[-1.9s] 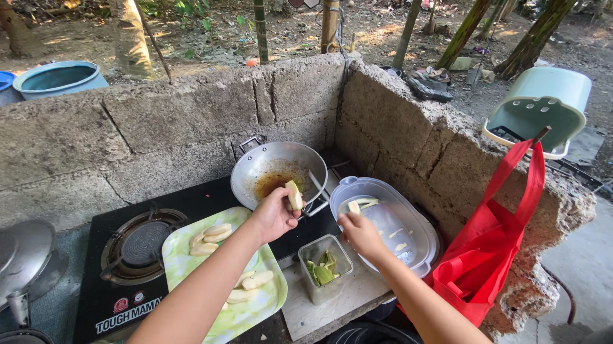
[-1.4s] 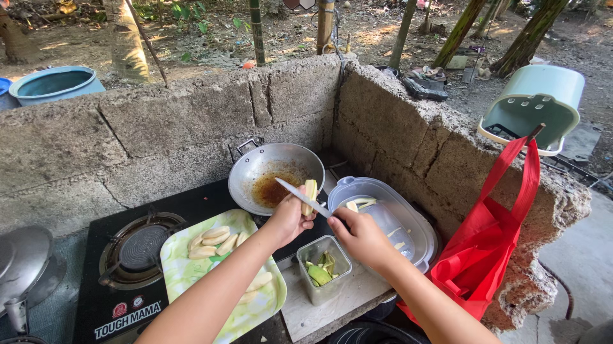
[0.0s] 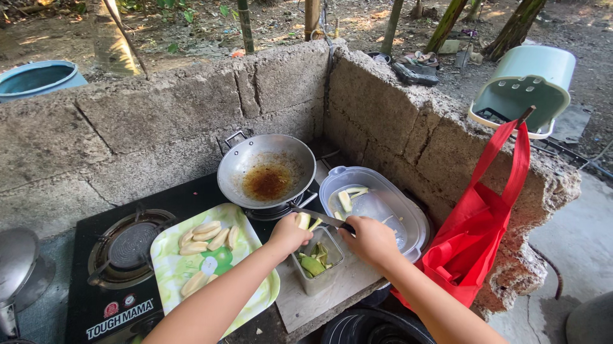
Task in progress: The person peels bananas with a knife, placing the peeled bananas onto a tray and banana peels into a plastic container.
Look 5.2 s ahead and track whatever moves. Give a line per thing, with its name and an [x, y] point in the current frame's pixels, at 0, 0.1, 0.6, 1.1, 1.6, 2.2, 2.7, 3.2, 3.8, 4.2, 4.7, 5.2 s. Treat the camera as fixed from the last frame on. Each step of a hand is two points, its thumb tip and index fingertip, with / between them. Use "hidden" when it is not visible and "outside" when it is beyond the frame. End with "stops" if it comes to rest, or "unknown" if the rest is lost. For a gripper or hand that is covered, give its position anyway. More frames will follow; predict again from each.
kitchen knife with black handle: [328, 220] [334, 216] [345, 200] [307, 204] [310, 192] [313, 189] [315, 178] [312, 171] [309, 177] [346, 165] [328, 161] [320, 193]
short pale banana, partly to fully peeled: [303, 222] [305, 232] [301, 227] [297, 178] [303, 180] [306, 186] [306, 171] [300, 172] [297, 177] [276, 184] [305, 179] [289, 195]
left hand: [313, 235]/[305, 218] [308, 248]/[304, 233] [310, 208]/[309, 219] [292, 166]/[304, 175] [300, 169]/[309, 177] [295, 169]/[312, 176] [316, 173]/[314, 188] [308, 175]/[306, 182] [307, 178]/[297, 188] [285, 186]/[279, 194] [315, 197]/[300, 177] [298, 206]/[291, 194]
right hand: [339, 231]/[349, 227] [346, 229]/[355, 227] [353, 211]/[359, 210] [322, 218]/[329, 220] [322, 206]/[331, 208] [324, 201]/[332, 212] [328, 191]/[338, 191] [322, 181]/[331, 187] [317, 187]/[324, 196] [355, 176]/[360, 185] [316, 177]/[323, 184] [328, 217]/[333, 230]

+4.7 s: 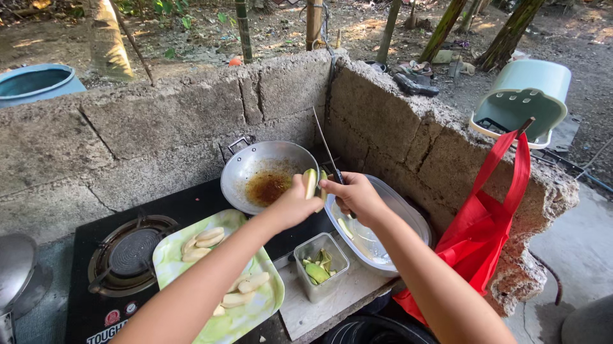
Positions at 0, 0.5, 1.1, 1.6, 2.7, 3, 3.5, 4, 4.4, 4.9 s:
kitchen knife with black handle: [333, 166] [324, 199] [313, 215] [311, 210] [318, 186] [319, 185] [348, 232] [337, 258] stops
short pale banana, partly to fully peeled: [310, 184] [294, 200] [317, 199] [315, 192] [324, 195] [321, 197] [288, 217] [312, 226] [323, 227] [317, 234]
left hand: [320, 201]/[304, 183] [303, 211]/[296, 199] [313, 213]/[325, 198] [311, 190]/[324, 192] [323, 197]/[331, 197] [318, 203]/[319, 191] [284, 217]/[292, 217] [321, 246]/[312, 228] [324, 245]/[319, 226] [314, 251]/[310, 238]
right hand: [322, 183]/[329, 189] [332, 222]/[336, 235] [328, 229]/[333, 180] [329, 227]/[325, 181] [338, 207]/[335, 177] [334, 202]/[331, 184] [346, 213]/[335, 216] [337, 249]/[329, 240] [339, 258]/[333, 236] [347, 264]/[341, 242]

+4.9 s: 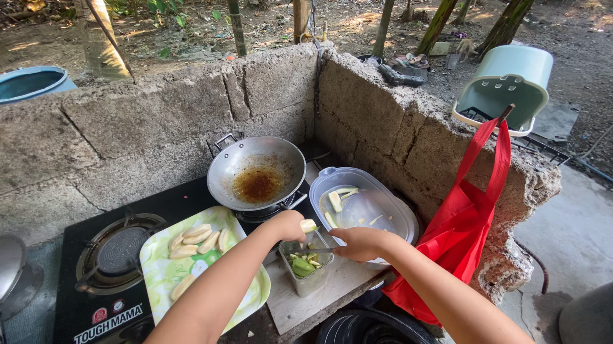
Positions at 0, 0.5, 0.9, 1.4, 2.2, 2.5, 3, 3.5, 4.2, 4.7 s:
kitchen knife with black handle: [328, 250] [332, 251] [347, 229] [296, 171] [286, 186] [288, 175] [293, 162] [300, 162] [312, 253] [314, 248]
short pale banana, partly to fully peeled: [306, 226] [307, 229] [295, 185] [292, 170] [291, 165] [290, 161] [301, 171] [297, 180] [281, 205] [287, 209]
left hand: [303, 243]/[299, 230] [302, 247]/[299, 234] [293, 166]/[300, 193] [285, 150]/[302, 169] [284, 151]/[294, 165] [283, 148]/[291, 158] [292, 154]/[304, 160] [291, 173]/[293, 174] [276, 189]/[282, 193] [285, 193]/[287, 208]
right hand: [333, 254]/[328, 233] [343, 252]/[337, 238] [359, 235]/[351, 221] [306, 182]/[301, 150] [304, 198]/[303, 149] [304, 189]/[303, 145] [315, 183]/[309, 144] [312, 177]/[299, 168] [319, 252]/[322, 264] [313, 242]/[326, 260]

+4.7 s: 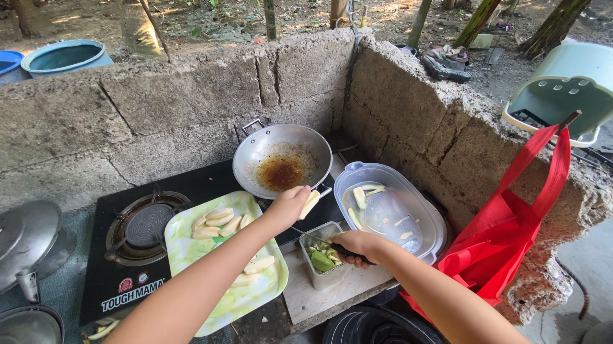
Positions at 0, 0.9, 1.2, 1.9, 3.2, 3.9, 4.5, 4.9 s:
kitchen knife with black handle: [332, 246] [311, 189] [315, 181] [318, 157] [333, 241] [334, 189] [269, 161] [228, 163]
short pale banana, partly to fully peeled: [308, 204] [312, 173] [321, 176] [322, 175] [298, 178] [285, 183] [220, 232] [222, 229]
left hand: [308, 187]/[309, 202] [305, 157]/[320, 175] [314, 160]/[328, 175] [319, 158]/[327, 162] [292, 156]/[309, 173] [282, 168]/[292, 179] [212, 235]/[217, 224] [213, 236]/[212, 214]
right hand: [332, 239]/[344, 259] [332, 207]/[330, 170] [335, 199]/[330, 159] [333, 179]/[330, 150] [343, 238]/[344, 253] [344, 192]/[338, 200] [272, 160]/[262, 165] [233, 166]/[226, 173]

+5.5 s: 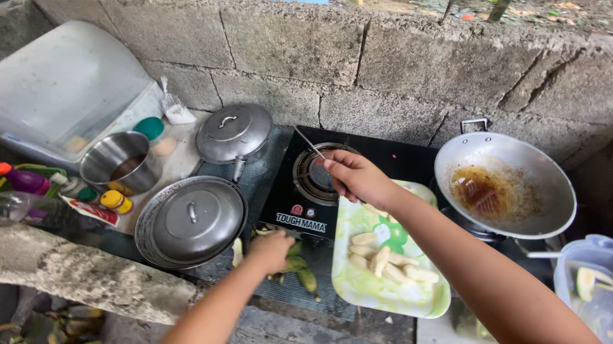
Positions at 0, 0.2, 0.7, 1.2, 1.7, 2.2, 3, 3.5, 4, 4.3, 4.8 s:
kitchen knife with black handle: [324, 159] [305, 169] [318, 202] [342, 214] [497, 191] [606, 212] [561, 245] [517, 301] [589, 279] [582, 270] [594, 255]
green unpeeled banana with stem: [293, 249] [293, 249] [295, 253] [304, 177] [477, 185] [583, 219] [516, 237] [479, 255] [569, 275] [597, 278] [591, 263]
left hand: [285, 264]/[289, 245] [290, 272]/[294, 252] [291, 271]/[293, 256] [301, 172]/[293, 169] [472, 197]/[466, 178] [588, 234]/[592, 210] [516, 214]/[522, 233] [493, 232]/[483, 237] [568, 303]/[580, 268] [595, 300]/[606, 270] [576, 266]/[587, 256]
right hand: [327, 160]/[316, 163] [308, 176]/[304, 181] [321, 204]/[312, 207] [346, 245]/[344, 222] [506, 217]/[504, 184] [610, 235]/[604, 199] [569, 268]/[553, 256] [516, 299]/[521, 328] [611, 308]/[592, 262] [594, 298]/[596, 262] [600, 272]/[587, 250]

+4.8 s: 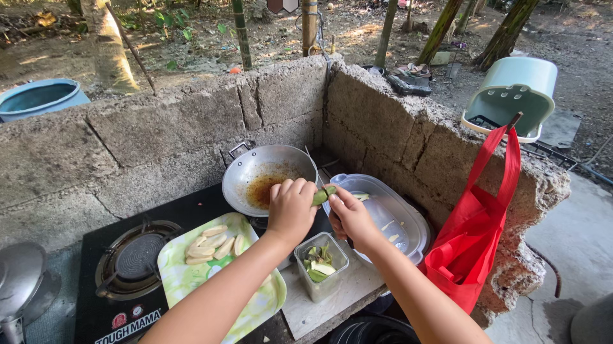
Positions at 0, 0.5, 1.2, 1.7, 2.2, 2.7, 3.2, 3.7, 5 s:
kitchen knife with black handle: [325, 190] [354, 216] [320, 215] [313, 215] [317, 200] [317, 201] [321, 186] [319, 192] [324, 230]
green unpeeled banana with stem: [318, 197] [307, 211] [291, 210] [312, 202] [314, 195] [315, 193] [319, 195] [313, 192] [281, 196]
left hand: [317, 203]/[314, 194] [318, 216]/[299, 206] [283, 198]/[294, 208] [307, 194]/[312, 206] [303, 183]/[312, 192] [300, 178]/[315, 196] [303, 180]/[316, 194] [325, 195]/[322, 197] [276, 188]/[283, 193]
right hand: [330, 198]/[323, 190] [356, 195]/[350, 210] [334, 224]/[326, 208] [329, 228]/[321, 193] [330, 219]/[321, 187] [330, 213]/[339, 221] [329, 204]/[339, 211] [332, 204]/[341, 204] [326, 242]/[330, 247]

